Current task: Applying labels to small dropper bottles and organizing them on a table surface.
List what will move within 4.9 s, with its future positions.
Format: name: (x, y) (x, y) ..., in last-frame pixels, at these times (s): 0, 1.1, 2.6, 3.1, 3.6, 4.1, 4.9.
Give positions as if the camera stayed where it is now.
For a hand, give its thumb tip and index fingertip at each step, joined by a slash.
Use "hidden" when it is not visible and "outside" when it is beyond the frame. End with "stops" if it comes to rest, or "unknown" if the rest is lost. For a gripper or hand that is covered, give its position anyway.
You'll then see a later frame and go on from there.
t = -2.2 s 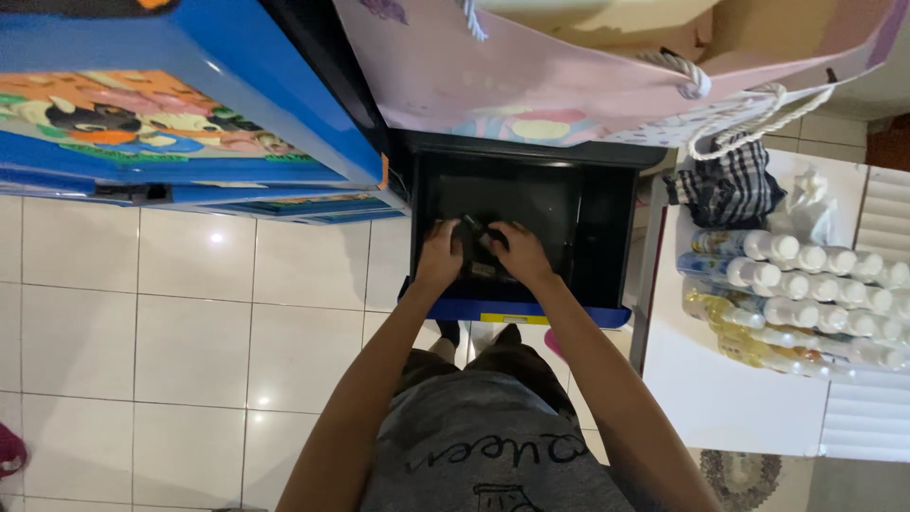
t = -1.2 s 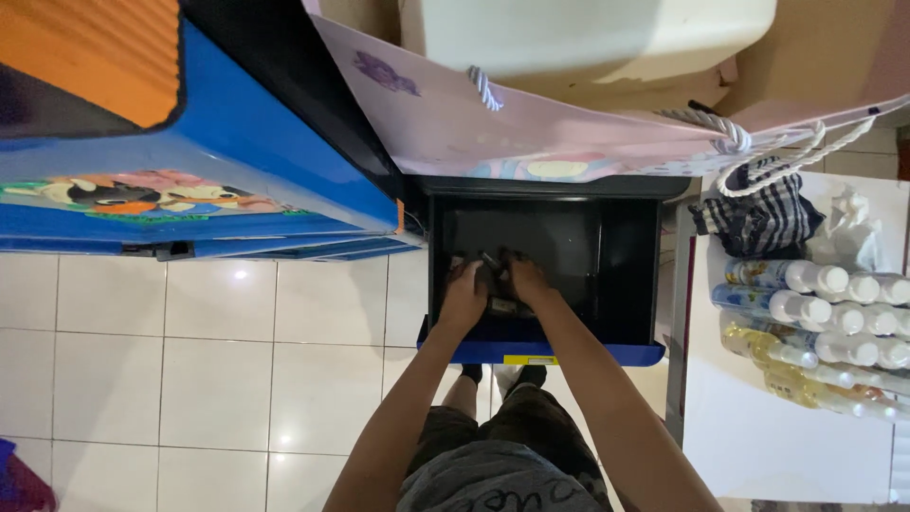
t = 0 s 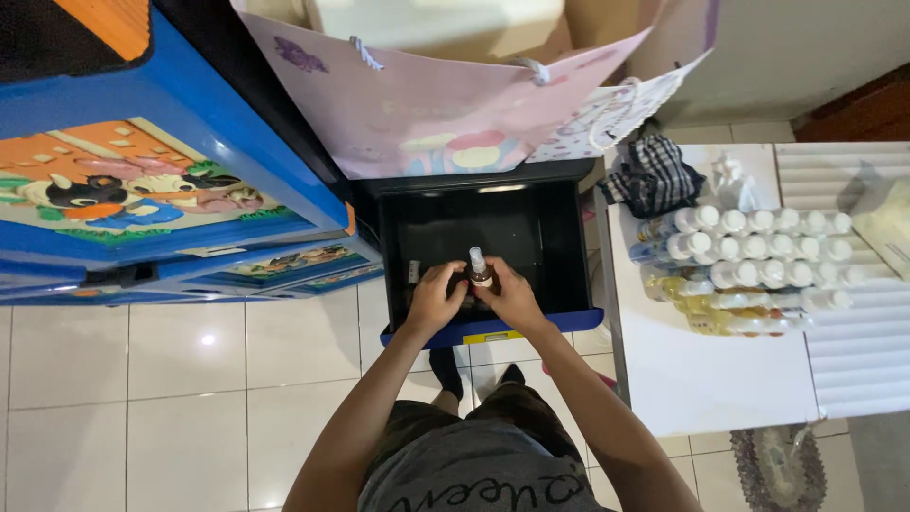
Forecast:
small amber bottle with white cap: (479, 270) (590, 306) (664, 328) (669, 310) stops
left hand: (464, 282)/(462, 265) (570, 308)/(570, 286) (633, 326)/(630, 309) (633, 312)/(630, 299) (623, 319)/(622, 301) (591, 315)/(591, 297) (508, 299)/(504, 284)
right hand: (476, 289)/(482, 262) (571, 309)/(593, 285) (644, 343)/(668, 323) (648, 341)/(668, 315) (645, 341)/(659, 316) (622, 332)/(634, 306) (545, 303)/(546, 276)

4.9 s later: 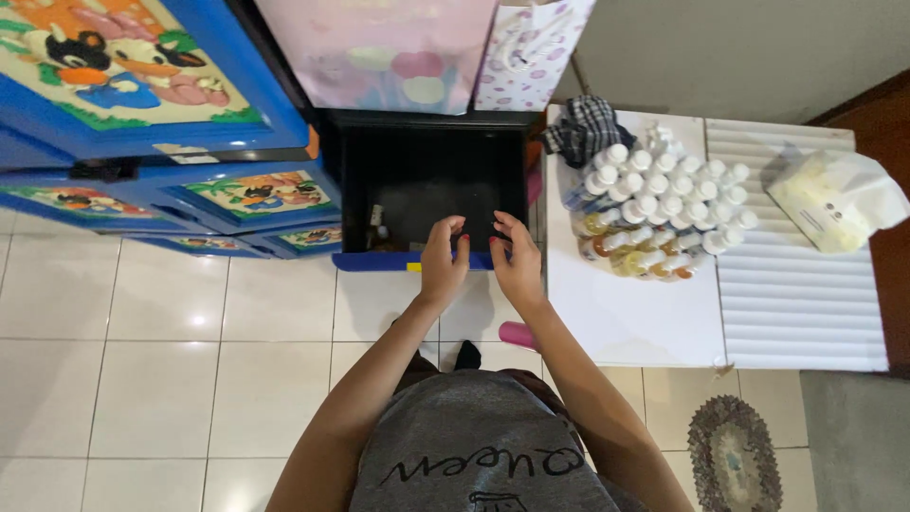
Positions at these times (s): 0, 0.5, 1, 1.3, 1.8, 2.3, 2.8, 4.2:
small orange-yellow bottle with white cap: (381, 240) (381, 240) (381, 240) (381, 240) (399, 251) (404, 259) (399, 245) (437, 226)
left hand: (464, 236)/(460, 221) (408, 224)/(403, 209) (374, 223)/(371, 209) (379, 232)/(378, 218) (387, 242)/(388, 226) (386, 253)/(391, 235) (384, 249)/(386, 234) (447, 243)/(441, 213)
right hand: (497, 240)/(498, 213) (455, 226)/(453, 200) (421, 223)/(415, 204) (409, 233)/(403, 216) (408, 251)/(398, 234) (406, 258)/(412, 256) (403, 243)/(403, 235) (443, 226)/(450, 215)

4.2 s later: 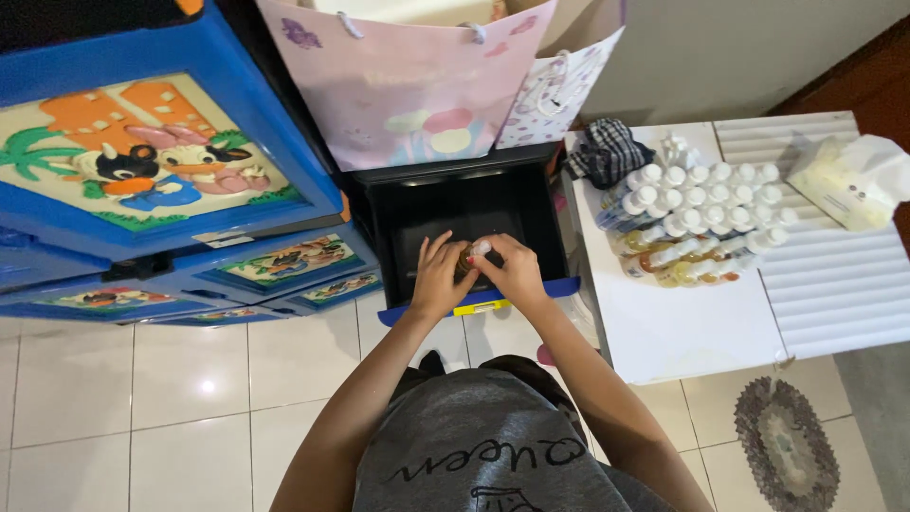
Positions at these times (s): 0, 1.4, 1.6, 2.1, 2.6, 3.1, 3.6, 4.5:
small orange-yellow bottle with white cap: (471, 257) (616, 277) (632, 284) (644, 290) (639, 278) (640, 270) stops
left hand: (476, 271)/(467, 244) (595, 289)/(596, 263) (608, 297)/(609, 269) (619, 303)/(613, 278) (608, 290)/(600, 277) (607, 284)/(606, 276) (601, 287)/(605, 271) (516, 277)/(518, 261)
right hand: (474, 257)/(480, 245) (603, 280)/(609, 264) (618, 285)/(623, 270) (631, 291)/(637, 276) (624, 290)/(635, 284) (625, 291)/(624, 278) (625, 291)/(620, 274) (551, 273)/(545, 258)

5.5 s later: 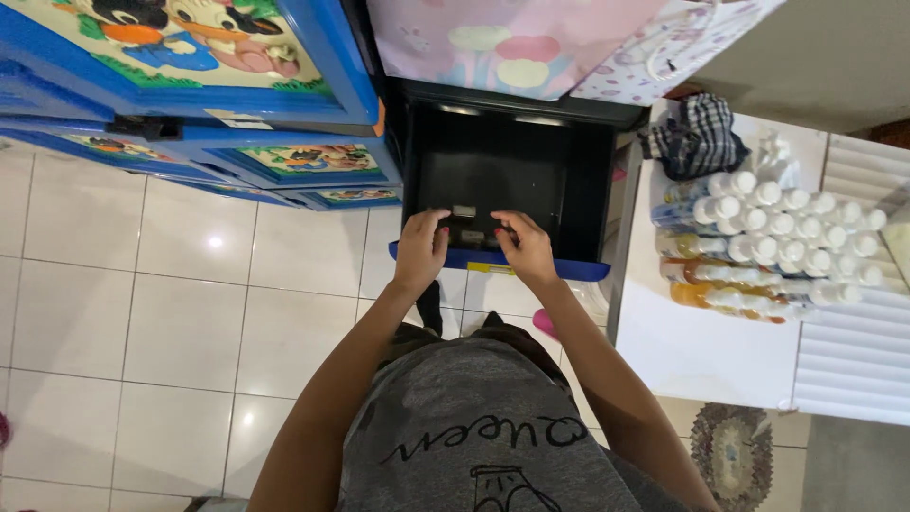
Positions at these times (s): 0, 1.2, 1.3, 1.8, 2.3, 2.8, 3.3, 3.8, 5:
small golden bottle with white cap: (464, 212) (466, 234) (467, 235) (469, 242) (465, 226) (476, 211) (493, 214) (519, 241) (645, 316)
left hand: (444, 229)/(446, 213) (457, 256)/(453, 247) (459, 256)/(456, 250) (460, 259)/(461, 252) (460, 247)/(459, 243) (467, 235)/(468, 221) (473, 234)/(477, 213) (502, 251)/(502, 234) (628, 326)/(632, 304)
right hand: (499, 232)/(494, 212) (483, 238)/(475, 230) (484, 237)/(474, 228) (477, 233)/(482, 242) (470, 239)/(472, 221) (476, 233)/(481, 215) (483, 235)/(495, 212) (506, 258)/(522, 230) (627, 330)/(653, 305)

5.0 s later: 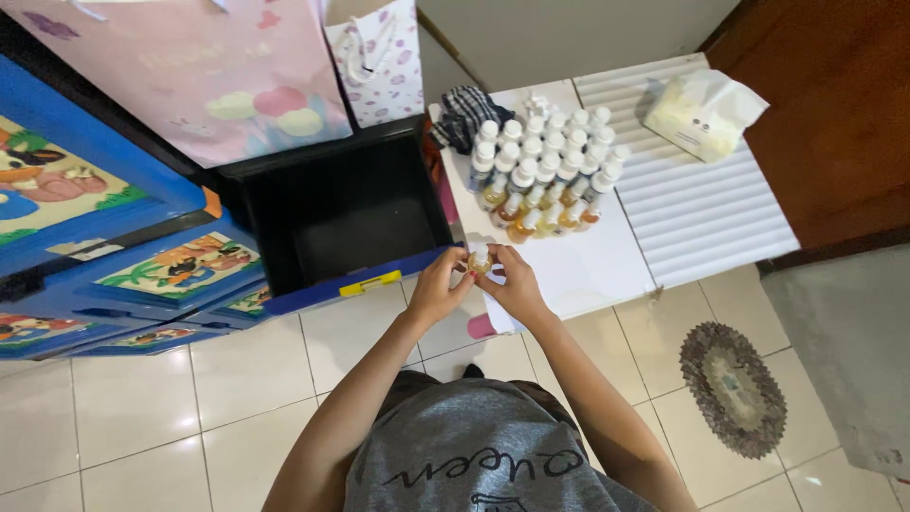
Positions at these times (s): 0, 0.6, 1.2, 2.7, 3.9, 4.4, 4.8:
small golden bottle with white cap: (479, 260) (523, 271) (534, 255) (527, 247) (538, 252) stops
left hand: (474, 274)/(467, 256) (515, 284)/(513, 265) (527, 292)/(526, 265) (481, 268)/(482, 244) (356, 244)/(354, 228) (333, 248)/(330, 235) (347, 270)/(345, 257)
right hand: (475, 278)/(485, 250) (522, 285)/(533, 260) (527, 267)/(554, 252) (509, 253)/(518, 243) (407, 224)/(406, 214) (384, 234)/(378, 222) (379, 262)/(372, 252)

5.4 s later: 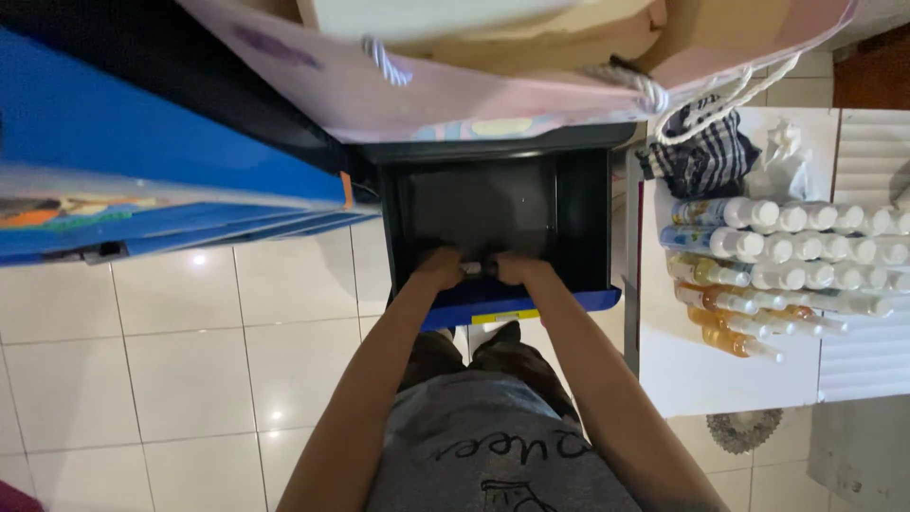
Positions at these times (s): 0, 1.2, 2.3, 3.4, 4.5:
small pale clear bottle with white cap: (472, 267) (488, 266) (540, 279) (666, 351) (761, 424)
left hand: (462, 274)/(462, 261) (479, 274)/(481, 248) (531, 279)/(526, 247) (634, 336)/(642, 299) (708, 402)/(726, 377)
right hand: (492, 271)/(492, 270) (496, 269)/(503, 261) (548, 281)/(555, 255) (644, 339)/(667, 315) (725, 395)/(744, 376)

